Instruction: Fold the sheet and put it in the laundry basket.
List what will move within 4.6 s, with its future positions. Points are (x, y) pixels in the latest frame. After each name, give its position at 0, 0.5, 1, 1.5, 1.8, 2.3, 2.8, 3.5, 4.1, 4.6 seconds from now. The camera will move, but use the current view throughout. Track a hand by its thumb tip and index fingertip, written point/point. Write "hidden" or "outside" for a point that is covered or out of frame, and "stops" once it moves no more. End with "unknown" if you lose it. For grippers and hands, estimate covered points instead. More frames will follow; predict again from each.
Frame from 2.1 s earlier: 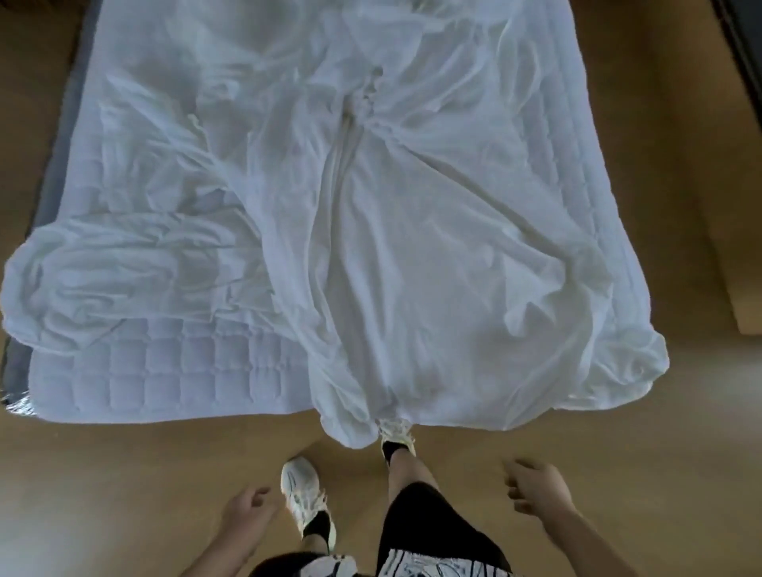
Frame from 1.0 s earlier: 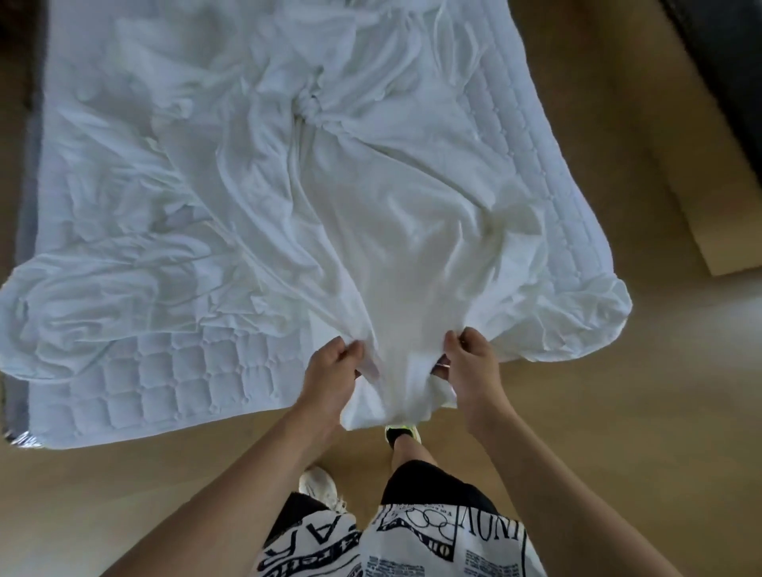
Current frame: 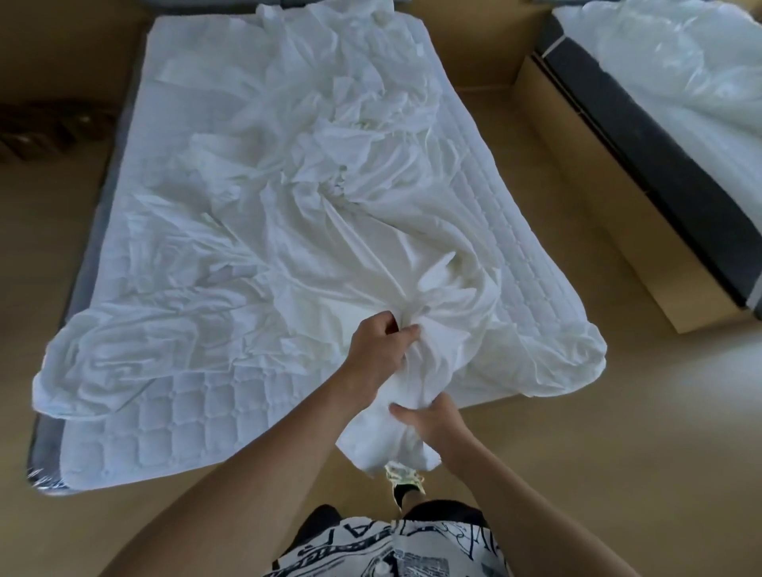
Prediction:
white bed sheet: (375, 256) (371, 261) (349, 261) (346, 282) (358, 283) (367, 278) (386, 256) (401, 267) (384, 276) (339, 325)
left hand: (420, 323)/(418, 330) (399, 380)/(398, 379) (342, 351)/(352, 355) (324, 376)/(315, 307) (363, 396)/(359, 361) (347, 356)/(332, 366) (399, 310)/(406, 323) (400, 358)/(387, 356) (409, 428)/(410, 400) (289, 449)/(289, 447)
right hand: (384, 411)/(399, 395) (410, 340)/(403, 349) (382, 431)/(373, 329) (379, 366)/(371, 358) (367, 368)/(368, 360) (380, 470)/(386, 364) (433, 361)/(421, 322) (471, 340)/(480, 363) (383, 364)/(388, 362) (345, 489)/(343, 450)

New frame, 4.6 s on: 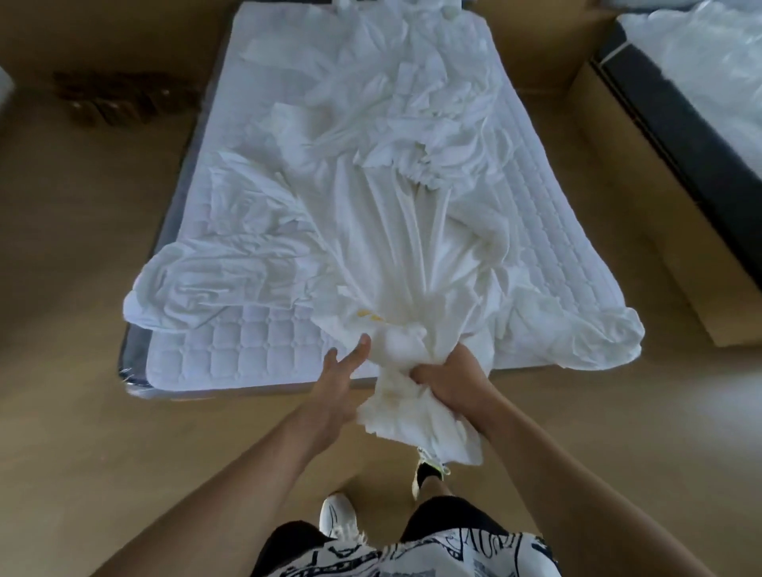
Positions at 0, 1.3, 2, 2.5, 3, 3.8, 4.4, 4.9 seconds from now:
white bed sheet: (405, 262) (406, 233) (445, 217) (442, 211) (442, 209) (441, 224) (430, 225) (442, 221)
left hand: (373, 334)/(359, 351) (452, 341)/(417, 326) (424, 230)/(387, 251) (464, 236)/(433, 227) (511, 313)/(479, 281) (466, 261)/(433, 241) (420, 234)/(390, 224) (461, 250)/(424, 248)
right hand: (414, 376)/(411, 349) (403, 291)/(412, 287) (451, 284)/(462, 275) (446, 270)/(458, 291) (444, 240)/(449, 256) (491, 246)/(479, 280) (419, 265)/(429, 248) (487, 252)/(461, 281)

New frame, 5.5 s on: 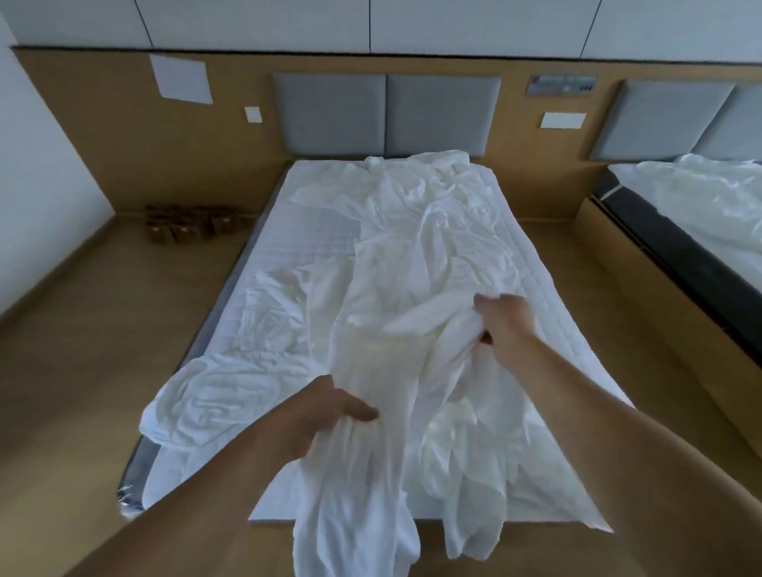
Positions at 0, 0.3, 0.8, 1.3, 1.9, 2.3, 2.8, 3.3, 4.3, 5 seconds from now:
white bed sheet: (393, 351) (407, 329) (426, 357) (418, 390) (412, 395) (449, 346) (452, 294) (437, 257) outside (391, 169)
left hand: (383, 418)/(361, 395) (374, 392)/(352, 377) (382, 388)/(376, 373) (404, 461)/(388, 448) (394, 400)/(427, 432) (449, 291)/(442, 285) (461, 220)/(436, 203) (407, 173)/(354, 150) outside (367, 87)/(367, 73)
right hand: (473, 301)/(474, 307) (543, 241)/(535, 246) (531, 306)/(552, 303) (464, 429)/(430, 451) (417, 462)/(435, 435) (467, 316)/(498, 315) (444, 287)/(505, 197) (454, 199)/(475, 169) outside (406, 82)/(429, 66)

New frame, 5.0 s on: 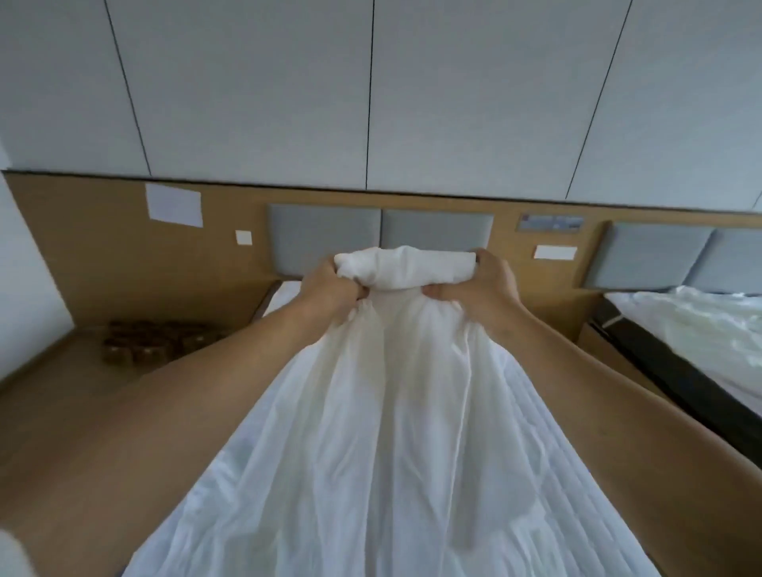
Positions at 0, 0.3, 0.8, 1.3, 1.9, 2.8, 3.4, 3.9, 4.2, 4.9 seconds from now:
white bed sheet: (399, 410) (395, 517) outside (352, 562) (333, 420) (414, 466) (425, 516) outside outside outside
left hand: (364, 291)/(366, 275) (362, 459)/(360, 437) outside (323, 563)/(260, 450) (379, 394)/(350, 355) (430, 337)/(435, 350) (413, 460)/(388, 420) (397, 523)/(365, 456) (401, 490)/(370, 432) (412, 461)/(360, 421)
right hand: (421, 290)/(451, 266) (411, 483)/(414, 429) outside (389, 404)/(386, 391) (307, 115)/(311, 106) (408, 416)/(422, 381) (466, 444)/(445, 432) (416, 463)/(433, 459) (462, 388)/(461, 395) (413, 503)/(434, 448)

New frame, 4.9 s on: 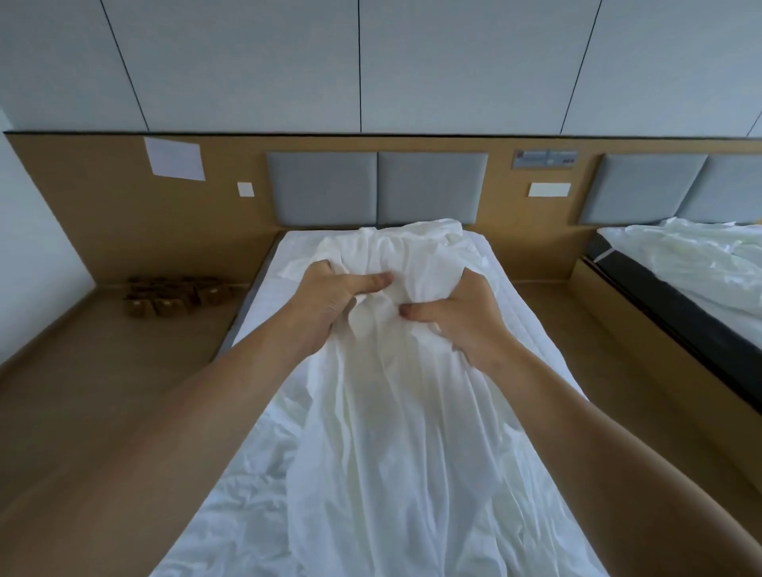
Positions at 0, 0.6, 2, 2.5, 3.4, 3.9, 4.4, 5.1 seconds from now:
white bed sheet: (399, 387) (393, 337) (353, 513) (389, 456) (392, 461) (392, 451) (385, 566) (423, 529)
left hand: (399, 279)/(362, 271) (399, 255)/(362, 193) outside/(319, 544) (385, 525)/(382, 444) (355, 550)/(362, 463) (355, 520)/(360, 438) (338, 571)/(341, 554) (374, 547)/(379, 491)
right hand: (401, 312)/(415, 280) (393, 234)/(418, 210) outside/(378, 559) (399, 446)/(417, 446) (418, 514)/(407, 466) (424, 487)/(406, 468) outside (455, 468)/(467, 459)

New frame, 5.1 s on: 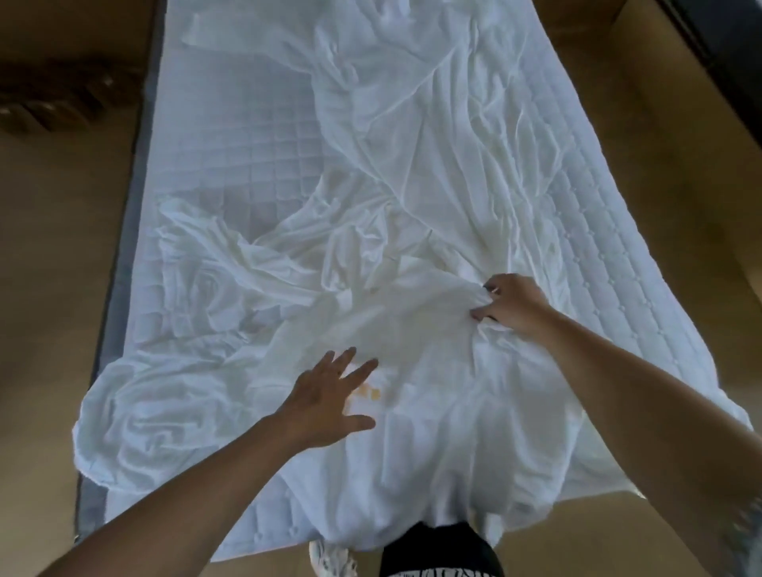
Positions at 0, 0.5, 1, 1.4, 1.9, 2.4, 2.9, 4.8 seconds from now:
white bed sheet: (429, 375) (425, 372) (419, 354) (413, 355) (422, 363) (438, 357) (423, 332) (350, 389)
left hand: (375, 417)/(374, 353) (383, 402)/(370, 341) (418, 381)/(385, 319) (419, 377)/(383, 324) (375, 389)/(314, 363) (444, 398)/(396, 369) (399, 373)/(421, 382) (246, 352)/(248, 369)
right hand: (470, 314)/(484, 299) (441, 374)/(469, 327) (427, 334)/(455, 302) (425, 337)/(454, 307) (481, 398)/(531, 378) (465, 388)/(490, 379) (472, 342)/(452, 348) (328, 342)/(332, 299)

